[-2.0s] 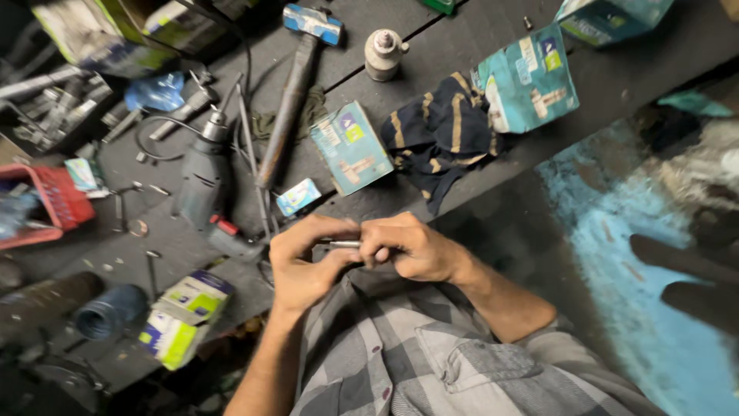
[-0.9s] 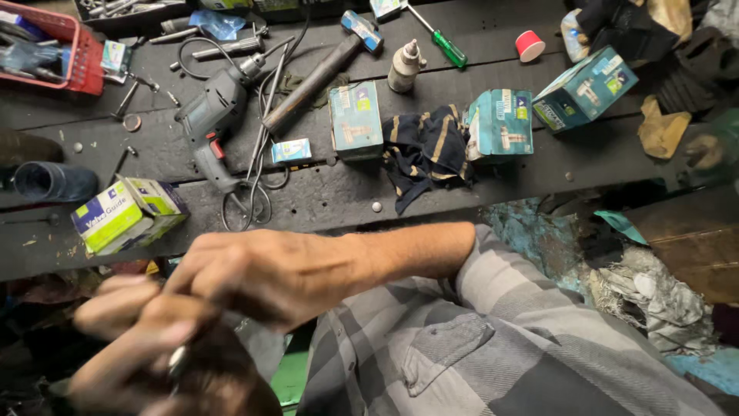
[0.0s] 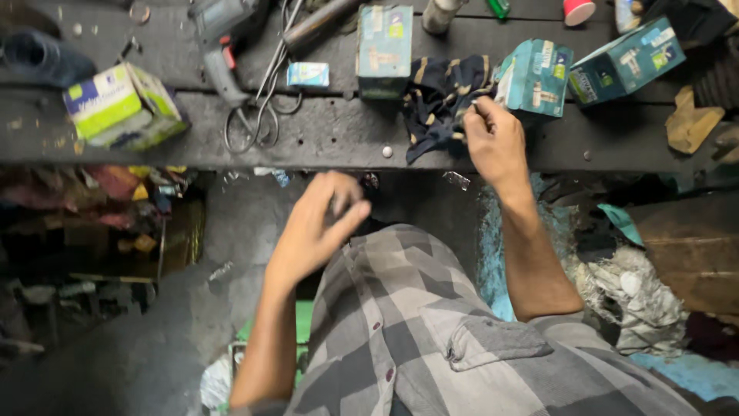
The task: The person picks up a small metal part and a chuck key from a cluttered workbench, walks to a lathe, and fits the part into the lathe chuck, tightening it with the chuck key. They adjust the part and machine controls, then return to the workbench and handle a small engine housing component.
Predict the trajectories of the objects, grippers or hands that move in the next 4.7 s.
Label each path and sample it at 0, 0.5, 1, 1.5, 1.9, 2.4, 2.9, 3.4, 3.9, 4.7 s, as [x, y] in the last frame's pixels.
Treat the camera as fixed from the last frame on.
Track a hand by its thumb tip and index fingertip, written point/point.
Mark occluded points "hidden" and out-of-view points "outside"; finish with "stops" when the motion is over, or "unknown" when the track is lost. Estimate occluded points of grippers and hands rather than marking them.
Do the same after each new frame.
dark striped rag: [445, 102] [400, 197] [369, 181] [387, 136] [421, 45] [449, 105] stops
small metal valve guide: hidden hidden hidden hidden hidden hidden [306, 172] [293, 184] [318, 168] [307, 204]
thin steel engine valve: [476, 105] [465, 86] [341, 165] [397, 155] [513, 163] [490, 156] [346, 177] [329, 185] [344, 177] [323, 213]
left hand: [365, 208]/[351, 199] [374, 195]/[338, 182] [348, 167]/[353, 158] [368, 154]/[334, 144] [390, 4]/[394, 5] [410, 78]/[396, 65] [313, 171]/[313, 161] [298, 190]/[305, 172] [327, 173]/[332, 164] [322, 207]/[317, 199]
right hand: [468, 111]/[469, 120] [443, 108]/[457, 78] [365, 177]/[360, 183] [410, 166]/[414, 162] [533, 180]/[537, 186] [514, 176]/[503, 185] [394, 179]/[384, 187] [370, 180]/[366, 189] [375, 180]/[369, 188] [338, 227]/[336, 230]

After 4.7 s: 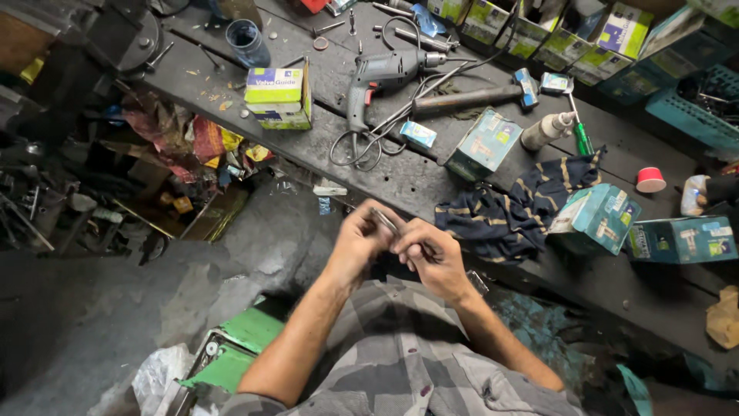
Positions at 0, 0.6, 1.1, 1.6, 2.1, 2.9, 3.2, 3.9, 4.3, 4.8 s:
small metal valve guide: [383, 220] [339, 273] [296, 252] [268, 238] [246, 143] [208, 123] [111, 129] [86, 137] [86, 211] outside
thin steel engine valve: [396, 231] [349, 253] [316, 268] [298, 231] [275, 139] [229, 119] [132, 128] hidden hidden outside
thin steel engine valve: hidden hidden hidden hidden hidden hidden hidden [224, 73] [132, 176] outside
left hand: [395, 227]/[392, 220] [322, 295]/[353, 243] [219, 359]/[221, 349] [281, 239]/[276, 232] [256, 147]/[247, 132] [233, 125]/[211, 109] [124, 133]/[104, 119] [83, 143]/[107, 140] [103, 188]/[95, 192] outside
right hand: [407, 246]/[400, 249] [374, 259]/[375, 231] [333, 281]/[328, 275] [324, 219]/[327, 232] [301, 128]/[307, 149] [261, 114]/[257, 93] [349, 30]/outside [218, 18]/[219, 27] [125, 164]/[125, 183] outside

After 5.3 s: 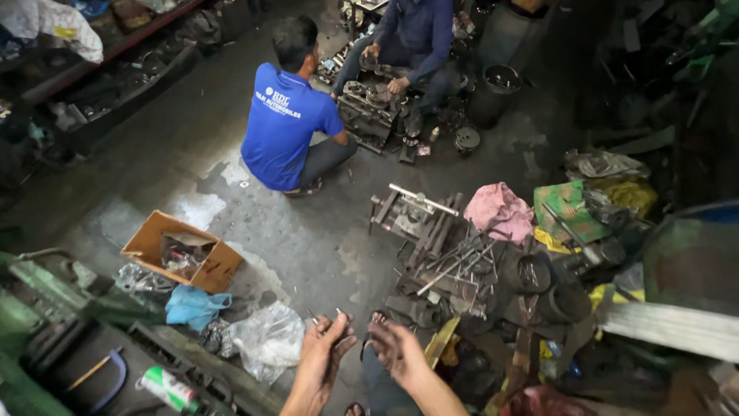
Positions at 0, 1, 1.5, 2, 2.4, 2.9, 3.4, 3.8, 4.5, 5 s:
small metal valve guide: [342, 315] [312, 104] [332, 60] [445, 44] [535, 30] outside outside outside outside outside
thin steel engine valve: [318, 324] [295, 105] [314, 56] [434, 35] [512, 9] outside outside outside outside outside
thin steel engine valve: hidden hidden [351, 88] [446, 70] [538, 38] [611, 4] outside hidden hidden hidden
left hand: [339, 320]/[329, 329] [310, 106]/[306, 112] [332, 60]/[322, 64] [446, 44]/[441, 45] [534, 34]/[531, 29] [622, 0]/outside outside outside outside outside
right hand: [385, 326]/[378, 319] [337, 121]/[330, 115] [347, 89]/[346, 78] [447, 73]/[447, 68] [543, 44]/[537, 44] outside outside outside outside outside

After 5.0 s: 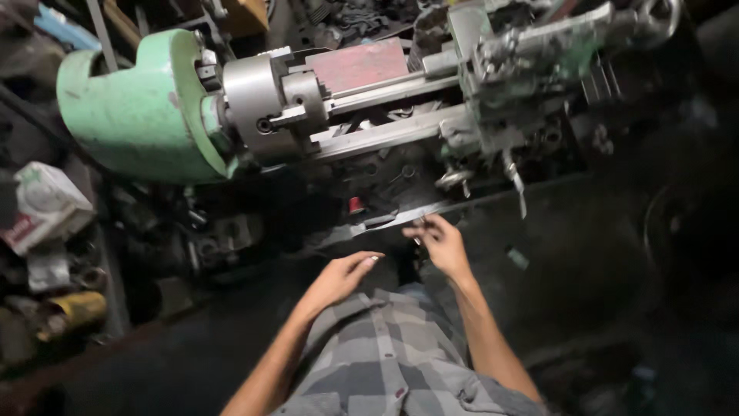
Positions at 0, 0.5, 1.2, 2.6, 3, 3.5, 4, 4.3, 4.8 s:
small metal valve guide: [373, 258] [389, 225] [290, 170] hidden hidden hidden hidden hidden hidden
thin steel engine valve: [420, 235] [387, 126] [392, 130] stops
thin steel engine valve: hidden hidden [326, 192] [409, 47] [407, 130] stops
dark grey greasy cloth: hidden hidden hidden hidden hidden hidden hidden [307, 231] [297, 208]
left hand: [374, 260]/[382, 253] [387, 234]/[391, 228] [293, 170]/[302, 167] [230, 110]/[249, 60] [367, 160]/[370, 155] [384, 186]/[380, 166] [343, 243]/[328, 228] [333, 243]/[321, 238] [272, 208]/[261, 203]
right hand: [420, 228]/[415, 220] [382, 132]/[382, 122] [325, 194]/[323, 183] [409, 55]/[391, 45] [412, 130]/[401, 123] [416, 127]/[414, 118] [423, 195]/[423, 201] [423, 190]/[423, 195] [417, 202]/[417, 208]

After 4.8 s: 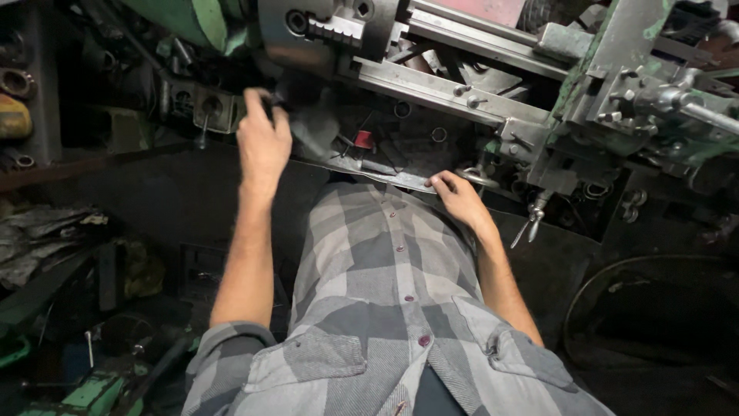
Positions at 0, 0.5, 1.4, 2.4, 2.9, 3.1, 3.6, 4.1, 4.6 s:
small metal valve guide: hidden hidden hidden hidden hidden hidden [437, 32] [415, 24] [417, 18]
steel T-handle chuck key: hidden hidden [347, 144] [357, 102] outside outside [371, 7] outside [384, 21]
left hand: [278, 107]/[268, 93] [344, 136]/[327, 123] [336, 155]/[350, 135] [341, 120]/[345, 104] [356, 6]/outside outside [372, 25]/outside [389, 21]/outside [410, 97]/[423, 28]
right hand: [434, 180]/[429, 185] [424, 164]/[422, 166] [429, 177]/[429, 177] [417, 162]/[418, 161] [434, 156]/[432, 148] [430, 145]/[426, 121] [434, 39]/[437, 30] [416, 32]/[418, 21] [417, 35]/[416, 23]

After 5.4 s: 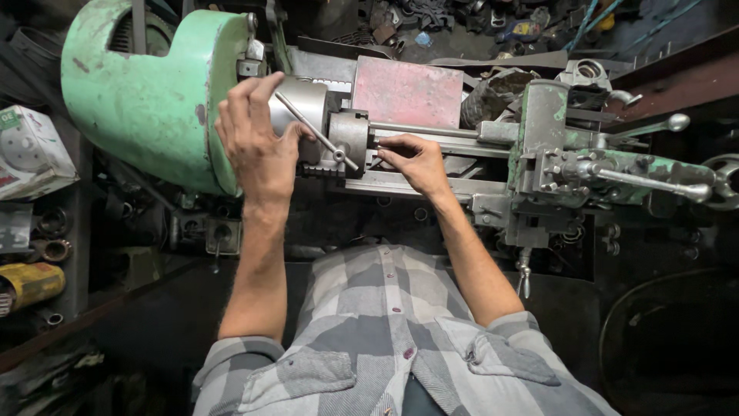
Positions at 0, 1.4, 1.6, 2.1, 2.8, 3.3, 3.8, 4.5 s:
steel T-handle chuck key: [331, 148] [336, 161] [335, 167] [339, 184] [384, 216] [399, 209] [414, 166] [417, 121]
round steel lathe chuck: [312, 127] [301, 113] [301, 112] [306, 127] [306, 127] [306, 127] [306, 137] [308, 138]
left hand: [302, 124]/[278, 78] [314, 149]/[308, 126] [311, 158]/[315, 142] [319, 184]/[303, 172] [248, 241]/[202, 225] [266, 184]/[256, 175] [281, 190]/[264, 179] [232, 230]/[208, 225]
right hand: [382, 154]/[380, 143] [355, 189]/[323, 143] [365, 194]/[324, 154] [341, 212]/[330, 179] [376, 226]/[371, 213] [391, 219]/[390, 207] [411, 181]/[410, 173] [406, 129]/[406, 122]

